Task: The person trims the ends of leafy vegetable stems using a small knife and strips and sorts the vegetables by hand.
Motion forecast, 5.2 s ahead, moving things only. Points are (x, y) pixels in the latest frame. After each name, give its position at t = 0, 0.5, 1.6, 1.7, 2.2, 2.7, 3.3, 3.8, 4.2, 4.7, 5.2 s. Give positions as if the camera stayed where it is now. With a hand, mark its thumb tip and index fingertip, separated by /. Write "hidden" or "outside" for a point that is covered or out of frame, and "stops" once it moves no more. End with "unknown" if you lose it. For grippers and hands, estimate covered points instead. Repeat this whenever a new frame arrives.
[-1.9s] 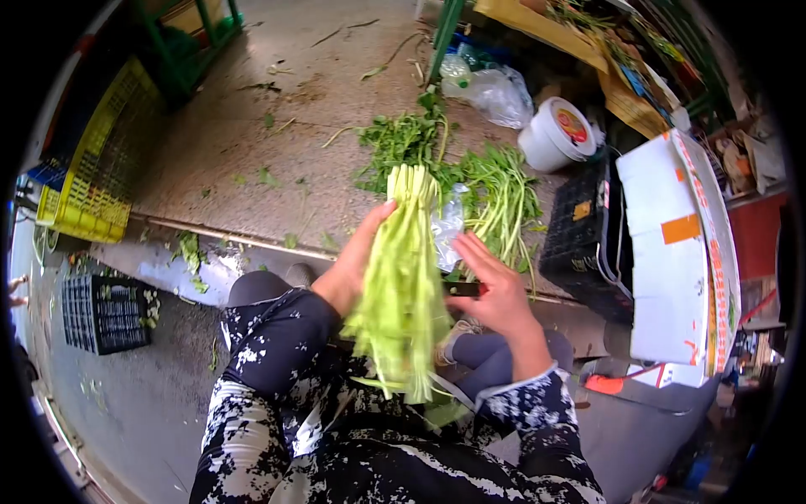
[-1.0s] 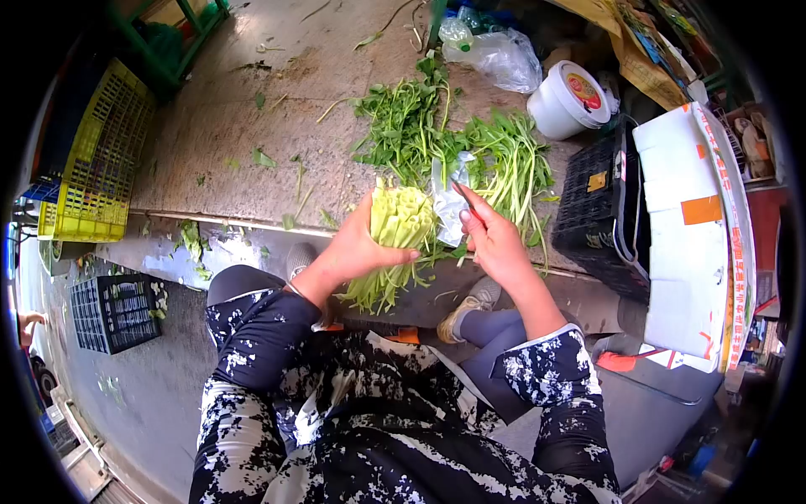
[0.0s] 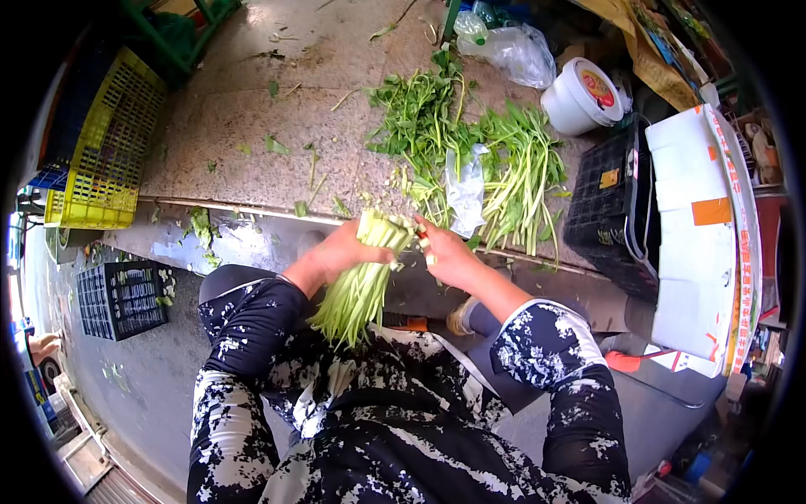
small knife with red handle: (418, 237) (412, 241) (396, 227) (397, 226) (409, 230) (438, 221) (413, 233) (425, 245) (441, 259) (459, 295) (459, 258)
thick bundle of leafless green stems: (365, 268) (358, 278) (359, 233) (360, 231) (356, 239) (389, 255) (401, 279) (399, 281) (391, 268) (327, 196) (353, 203)
left hand: (393, 256)/(392, 231) (372, 267)/(391, 242) (406, 234)/(386, 210) (405, 236)/(385, 211) (395, 246)/(375, 213) (399, 274)/(399, 231) (405, 308)/(424, 270) (408, 305)/(423, 270) (407, 296)/(424, 256) (340, 163)/(333, 150) (399, 214)/(384, 177)
right hand: (427, 249)/(422, 217) (416, 247)/(405, 217) (421, 240)/(426, 195) (422, 239)/(429, 196) (423, 248)/(431, 206) (441, 225)/(439, 232) (421, 225)/(424, 247) (436, 240)/(438, 258) (448, 251)/(454, 275) (439, 311)/(461, 306) (448, 256)/(440, 252)

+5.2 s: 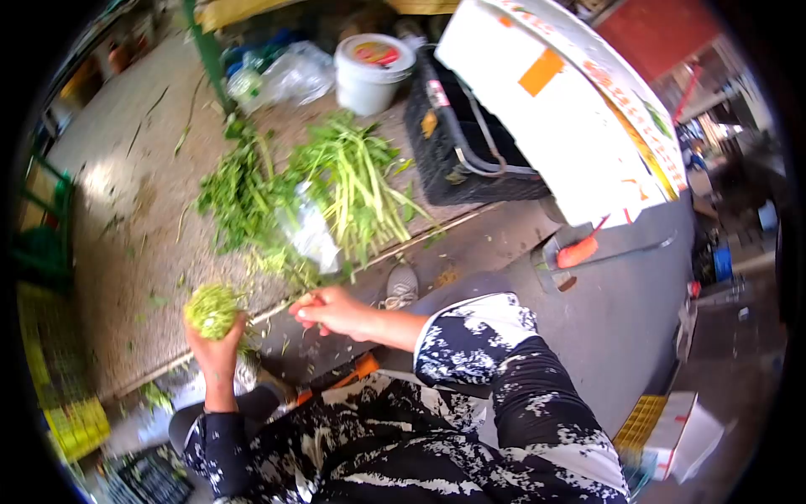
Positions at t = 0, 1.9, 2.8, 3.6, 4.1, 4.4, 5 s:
small knife with red handle: (311, 306) hidden (338, 179) (355, 198) (304, 238) (236, 258) (305, 211)
thick bundle of leafless green stems: (217, 318) (494, 139) stops
loose bunch of leafy green stems: hidden hidden (308, 179) (179, 283) (186, 313) (177, 315) (163, 325)
small clear plastic bag: (309, 229) (309, 229) (309, 229) (309, 229) (300, 226) (248, 253) (164, 195)

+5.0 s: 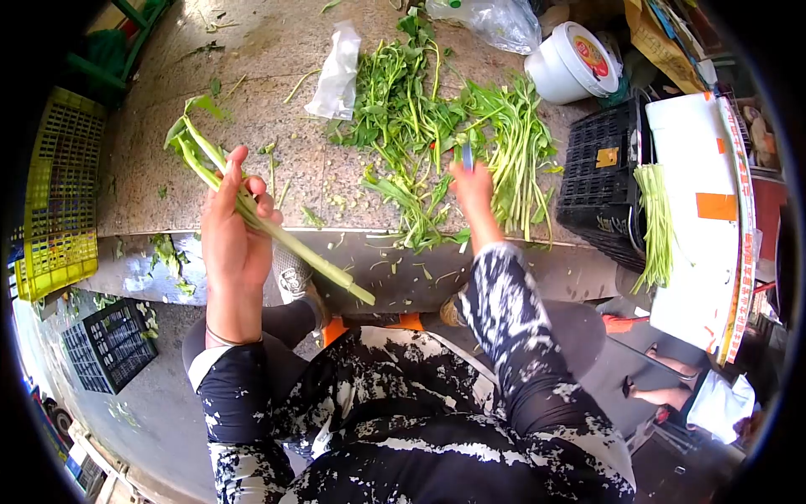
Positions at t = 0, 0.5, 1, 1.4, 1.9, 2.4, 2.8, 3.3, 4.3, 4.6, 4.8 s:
small knife with red handle: (467, 159) (496, 157) (526, 157) (549, 157) (501, 208) (490, 188) (499, 186) (505, 193) (483, 193) (477, 173) (494, 194)
loose bunch of leafy green stems: (258, 220) (276, 221) (282, 215) (336, 204) (423, 225) (405, 214) (340, 176) (355, 192) (401, 212) (404, 232) (393, 227)
clump of green leaf scraps: (413, 199) (355, 136) (324, 125) stops
left hand: (230, 171)/(244, 149) (251, 177)/(268, 158) (257, 167)/(275, 149) (330, 157)/(348, 148) (435, 180)/(443, 183) (420, 174)/(423, 175) (329, 136)/(335, 128) (361, 163)/(369, 147) (423, 208)/(431, 205) (414, 197)/(428, 196) (401, 192)/(418, 190)
right hand: (445, 162)/(459, 165) (362, 141)/(399, 127) (496, 160)/(513, 163) (528, 160)/(535, 163) (486, 224)/(502, 203) (465, 204)/(461, 199) (477, 204)/(480, 207) (481, 209)/(472, 207) (457, 212)/(455, 203) (458, 188)/(455, 173) (505, 177)/(468, 176)

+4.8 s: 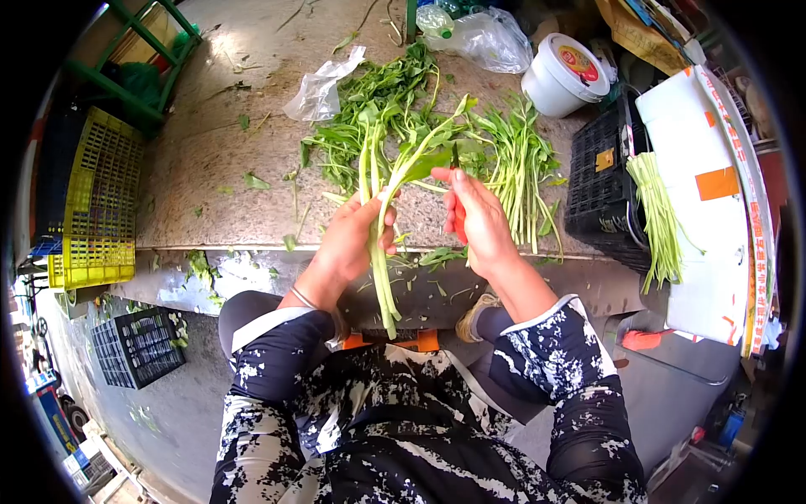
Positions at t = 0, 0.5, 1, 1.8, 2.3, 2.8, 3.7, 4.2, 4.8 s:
small knife with red handle: (457, 189) (425, 213) (431, 215) (463, 223) (470, 249) (478, 285) (450, 173) (411, 244) (428, 239)
loose bunch of leafy green stems: (375, 224) (371, 228) (374, 230) (364, 230) (373, 249) (383, 307) (285, 223) (326, 223) (366, 227)
left hand: (379, 194)/(396, 193) (365, 193)/(377, 198) (379, 199)/(389, 205) (378, 225)/(381, 225) (378, 257)/(376, 245) (381, 307)/(391, 300) (290, 183)/(293, 182) (335, 193)/(334, 186) (387, 204)/(382, 202)
right hand: (461, 171)/(435, 177) (419, 202)/(403, 204) (435, 187)/(402, 191) (469, 198)/(428, 206) (472, 250)/(472, 256) (441, 269)/(433, 275) (434, 193)/(437, 184) (389, 259)/(390, 250) (394, 243)/(396, 240)

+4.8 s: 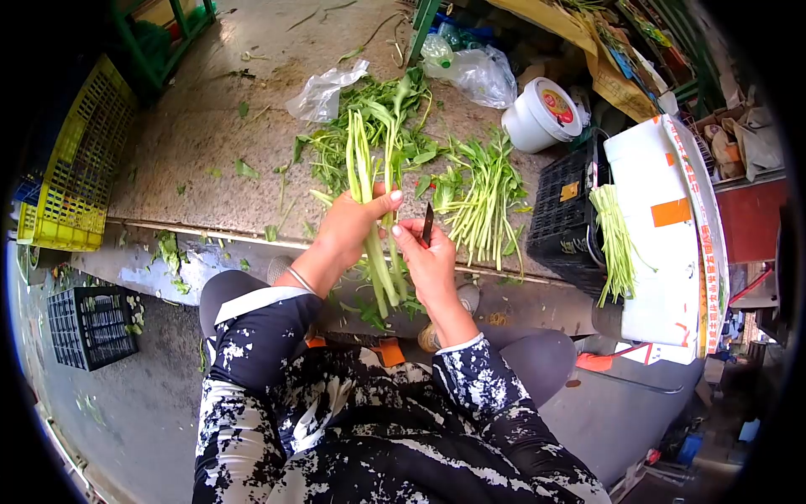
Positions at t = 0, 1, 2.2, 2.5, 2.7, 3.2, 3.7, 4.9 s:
small knife with red handle: (427, 231) (425, 245) hidden hidden hidden (583, 201) (497, 211) (447, 198)
loose bunch of leafy green stems: (373, 214) (363, 225) (345, 211) (353, 216) (366, 218) (394, 222) (423, 219) (400, 222)
left hand: (396, 195)/(390, 194) (388, 217)/(385, 214) (360, 202)/(363, 204) (372, 206)/(375, 205) (385, 206)/(387, 204) (415, 211)/(416, 209) (446, 195)/(445, 198) (416, 214)/(415, 206)
right hand: (397, 230)/(396, 230) (427, 221)/(414, 210) (488, 218)/(496, 224) (515, 217)/(516, 217) (527, 217)/(527, 218) (560, 195)/(565, 197) (474, 214)/(480, 207) (435, 202)/(443, 205)

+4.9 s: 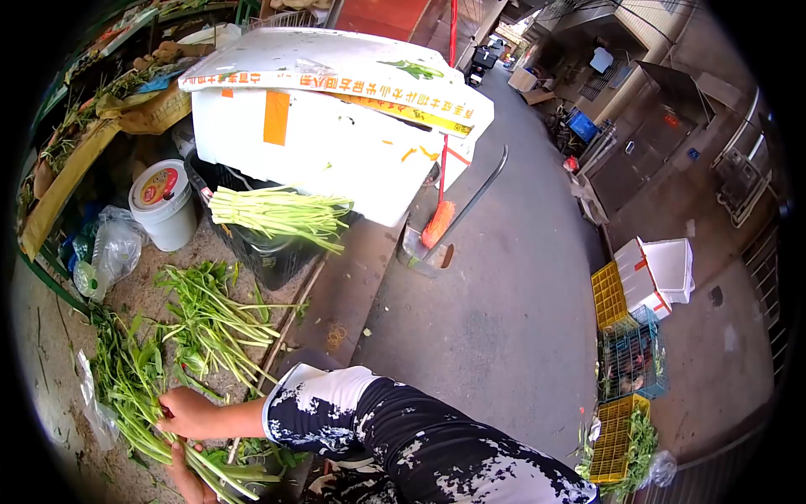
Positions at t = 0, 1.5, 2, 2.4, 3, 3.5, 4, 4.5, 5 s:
small knife with red handle: (165, 409) (161, 402) (165, 422) (167, 412) (171, 394) (177, 404) (183, 413) (189, 421) (185, 426)
loose bunch of leafy green stems: (180, 454) (180, 455) (181, 456) (175, 467) (167, 471) (173, 470) (187, 475) (192, 483) (190, 494)
left hand: (173, 442)/(172, 431) (168, 443)/(175, 434) (167, 443)/(173, 435) (168, 457)/(172, 451) (178, 460)/(170, 455) (190, 466)/(180, 462) (199, 473)/(189, 464) (207, 483)/(197, 477) (209, 493)/(199, 488)
right hand: (165, 425)/(171, 414) (163, 429)/(170, 423) (173, 425)/(172, 417) (183, 368)/(184, 369) (150, 377)/(154, 393) (192, 385)/(199, 379) (171, 407)/(173, 402) (168, 423)/(168, 425) (180, 434)/(175, 431)

